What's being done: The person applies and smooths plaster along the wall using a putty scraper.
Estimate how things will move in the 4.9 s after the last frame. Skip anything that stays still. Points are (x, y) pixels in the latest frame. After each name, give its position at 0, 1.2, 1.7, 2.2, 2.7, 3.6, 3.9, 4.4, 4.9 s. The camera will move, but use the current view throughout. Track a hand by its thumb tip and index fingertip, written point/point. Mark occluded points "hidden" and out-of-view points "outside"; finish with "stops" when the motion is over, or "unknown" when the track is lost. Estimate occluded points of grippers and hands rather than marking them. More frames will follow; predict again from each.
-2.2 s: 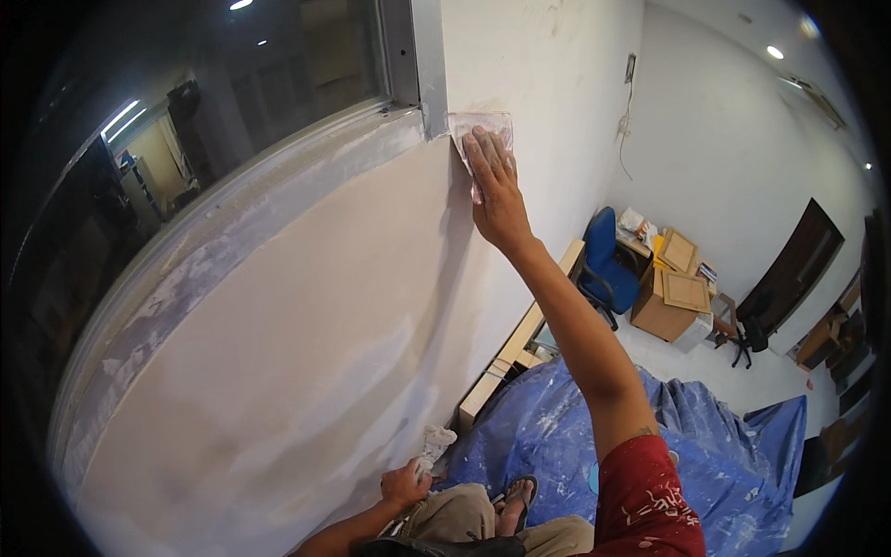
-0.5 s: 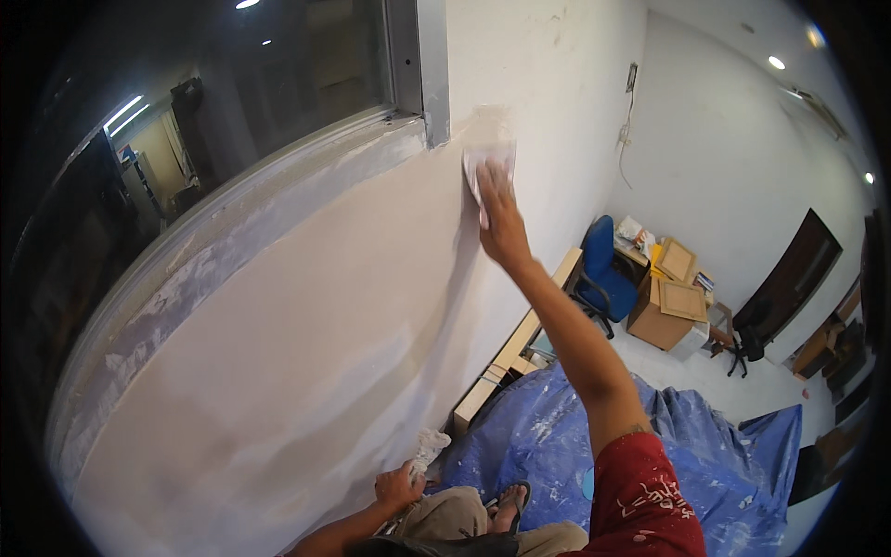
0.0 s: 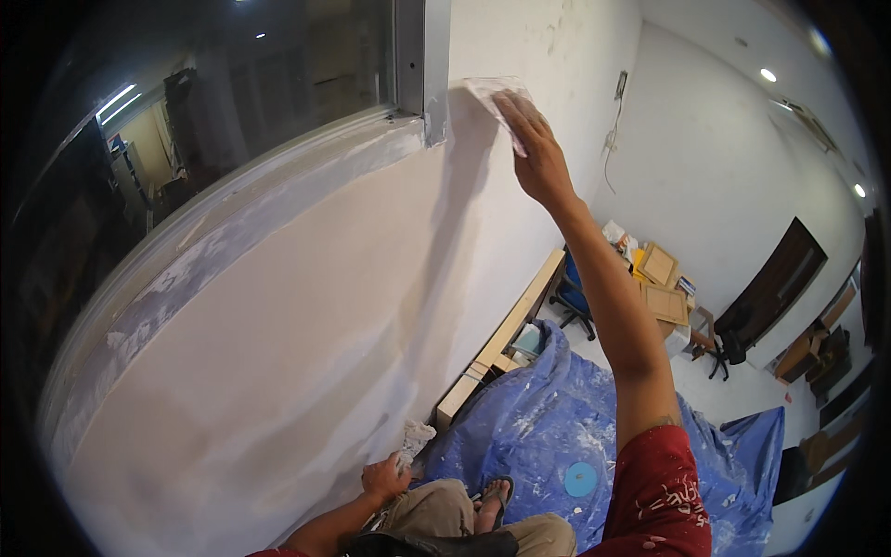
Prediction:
wide red plaster scraper: (501, 106) (515, 297) (506, 285) (435, 185) (419, 333) (388, 317) (442, 204) (164, 546) (161, 392)
narrow plaster-covered putty knife: (412, 443) (416, 442) (419, 440) (419, 441) (444, 437) (410, 441) (382, 482) (362, 503) (343, 523)
left hand: (407, 467)/(397, 452) (413, 467)/(402, 452) (417, 464)/(406, 452) (417, 466)/(405, 452) (447, 461)/(437, 447) (408, 467)/(399, 449) (383, 510)/(375, 492) (354, 532)/(343, 512) (349, 551)/(337, 535)
right hand: (518, 143)/(498, 101) (519, 316)/(509, 294) (514, 304)/(514, 284) (437, 223)/(440, 168) (421, 390)/(415, 348) (382, 354)/(390, 323) (451, 226)/(445, 207) (189, 553)/(140, 525) (211, 427)/(146, 399)

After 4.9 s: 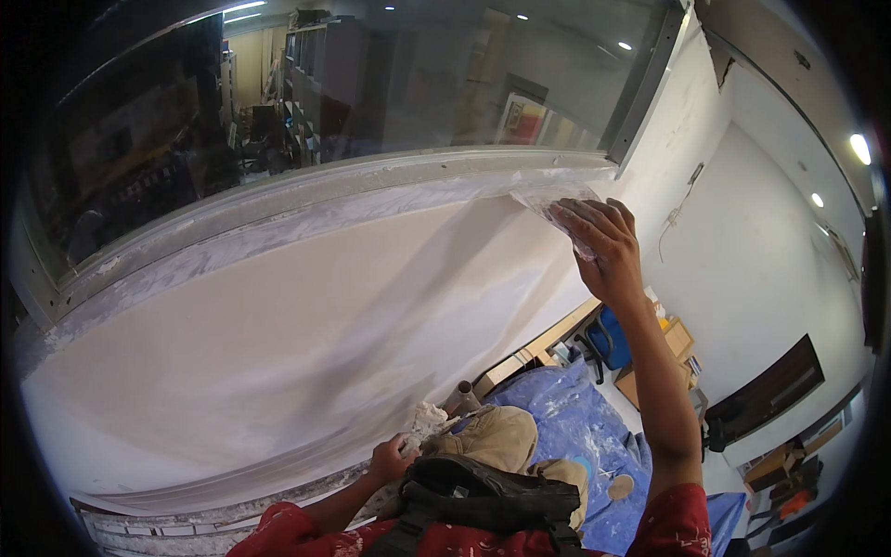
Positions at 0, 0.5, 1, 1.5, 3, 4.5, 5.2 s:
wide red plaster scraper: (562, 213) (530, 217) (423, 277) (543, 221) (460, 277) (537, 216) (502, 237)
right hand: (576, 238)/(558, 211) (543, 243)/(527, 218) (450, 320)/(425, 283) (540, 258)/(549, 217) (454, 310)/(438, 283) (535, 261)/(544, 221) (516, 278)/(498, 246)

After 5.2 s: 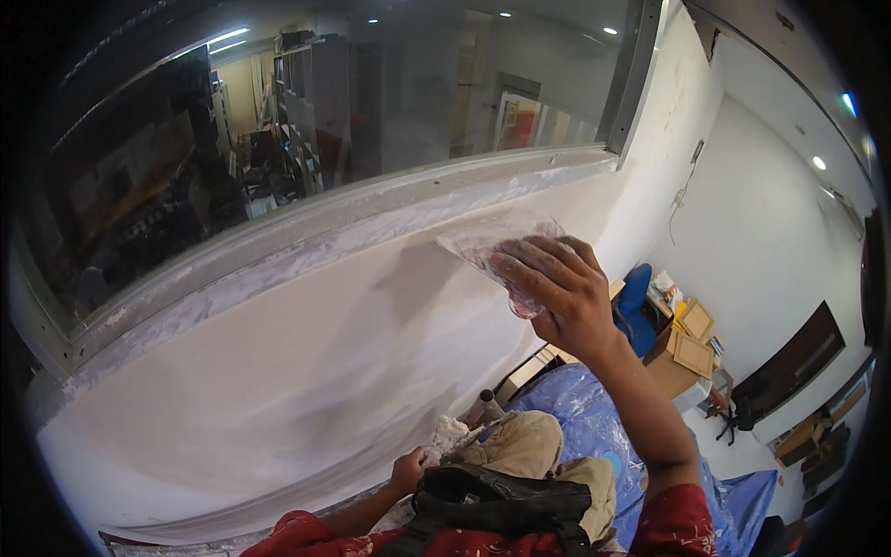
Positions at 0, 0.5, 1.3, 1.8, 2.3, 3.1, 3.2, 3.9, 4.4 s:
wide red plaster scraper: (504, 248) (510, 230) (584, 214) (414, 337) (563, 232) (592, 198) (604, 196) (568, 216) (547, 228)
right hand: (524, 288)/(501, 259) (528, 261)/(508, 234) (589, 243)/(591, 212) (437, 383)/(422, 339) (576, 262)/(567, 236) (612, 222)/(597, 201) (620, 218)/(606, 199) (560, 246)/(576, 209) (532, 264)/(532, 236)

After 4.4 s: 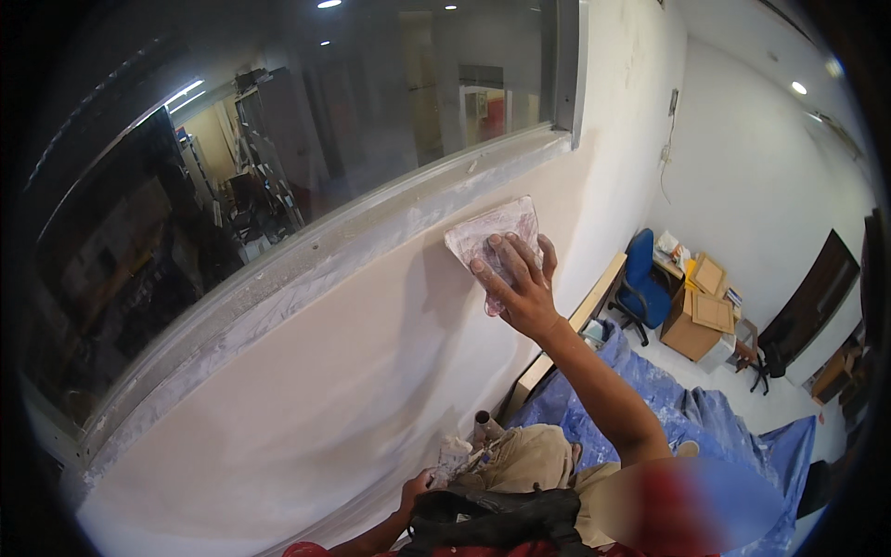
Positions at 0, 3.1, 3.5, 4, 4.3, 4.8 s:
wide red plaster scraper: (494, 244) (466, 279) (475, 301) (520, 253) (370, 368) (421, 361)
narrow plaster-covered putty knife: (450, 460) hidden (450, 458) (452, 454) (454, 463) (446, 440)
right hand: (488, 286)/(473, 260) (478, 323)/(443, 305) (503, 331)/(479, 299) (527, 277)/(520, 246) (406, 400)/(375, 366) (452, 384)/(427, 357)

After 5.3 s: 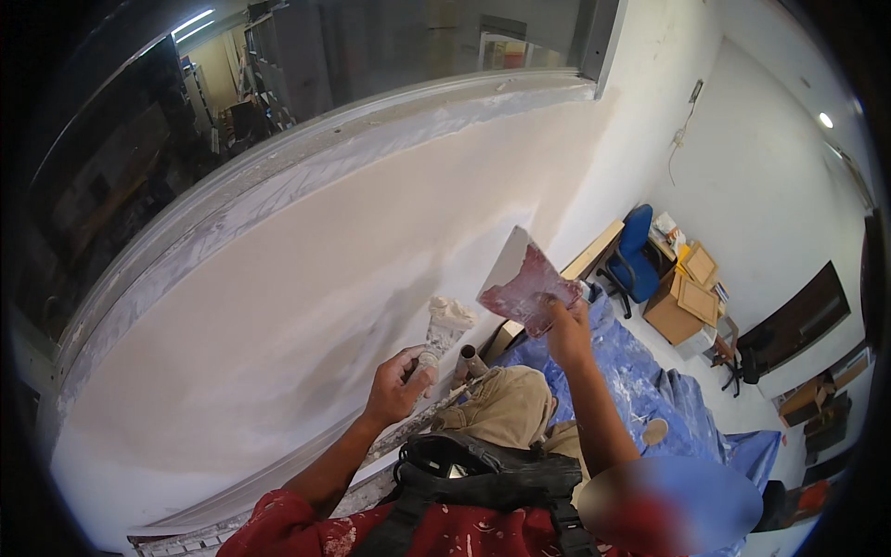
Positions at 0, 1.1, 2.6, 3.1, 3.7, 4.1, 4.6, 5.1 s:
wide red plaster scraper: (526, 285) (494, 327) (459, 233) (491, 208) (509, 166) (488, 150) (567, 124) (515, 142)
narrow plaster-covered putty knife: (443, 333) (453, 301) (432, 343) (429, 347) (436, 352) (439, 348) (437, 344) (443, 352)
left hand: (431, 373)/(433, 353) (447, 343)/(439, 323) (429, 378)/(427, 367) (429, 380)/(424, 368) (431, 382)/(425, 370) (437, 379)/(427, 368) stops
right hand: (545, 303)/(537, 291) (499, 353)/(485, 316) (468, 281)/(434, 252) (494, 252)/(469, 224) (520, 214)/(495, 180) (510, 191)/(482, 156) (589, 141)/(565, 120) (542, 163)/(520, 138)

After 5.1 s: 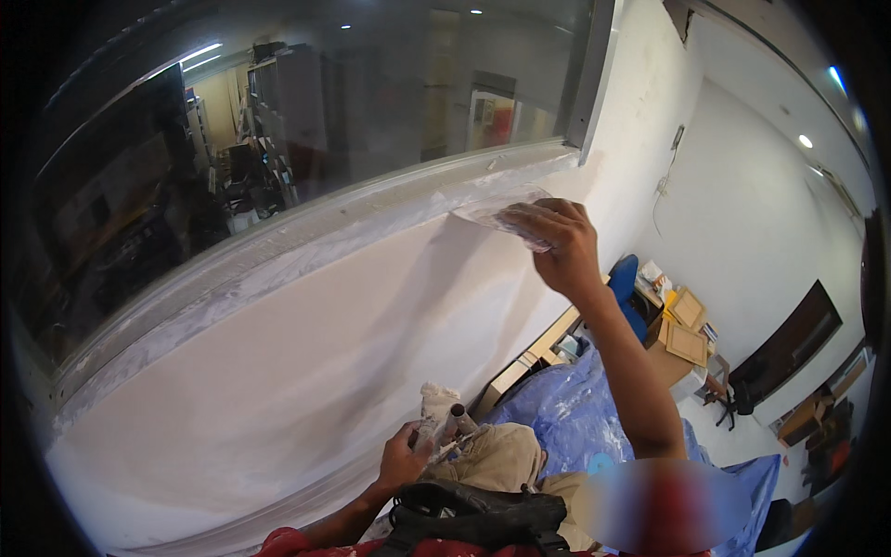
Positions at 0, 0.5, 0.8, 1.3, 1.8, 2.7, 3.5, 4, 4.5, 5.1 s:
wide red plaster scraper: (504, 217) (511, 213) (511, 214) (495, 253) (476, 242) (537, 276) (547, 216) (544, 211) (579, 211) (559, 215)
narrow plaster-covered putty knife: (434, 409) (434, 411) (422, 407) (434, 409) (426, 415) (417, 416) (467, 399) (488, 388) stops
left hand: (431, 439)/(423, 425) (430, 441)/(422, 429) (425, 439)/(416, 427) (431, 440)/(422, 426) (424, 444)/(417, 434) (415, 445)/(409, 433) (471, 423)/(458, 412) (485, 415)/(476, 394) stops
right hand: (529, 236)/(509, 214) (544, 235)/(519, 204) (534, 233)/(518, 213) (518, 286)/(504, 252) (481, 275)/(485, 235) (555, 286)/(550, 281) (541, 247)/(541, 217) (529, 240)/(534, 213) (580, 231)/(579, 199) (541, 249)/(546, 221)

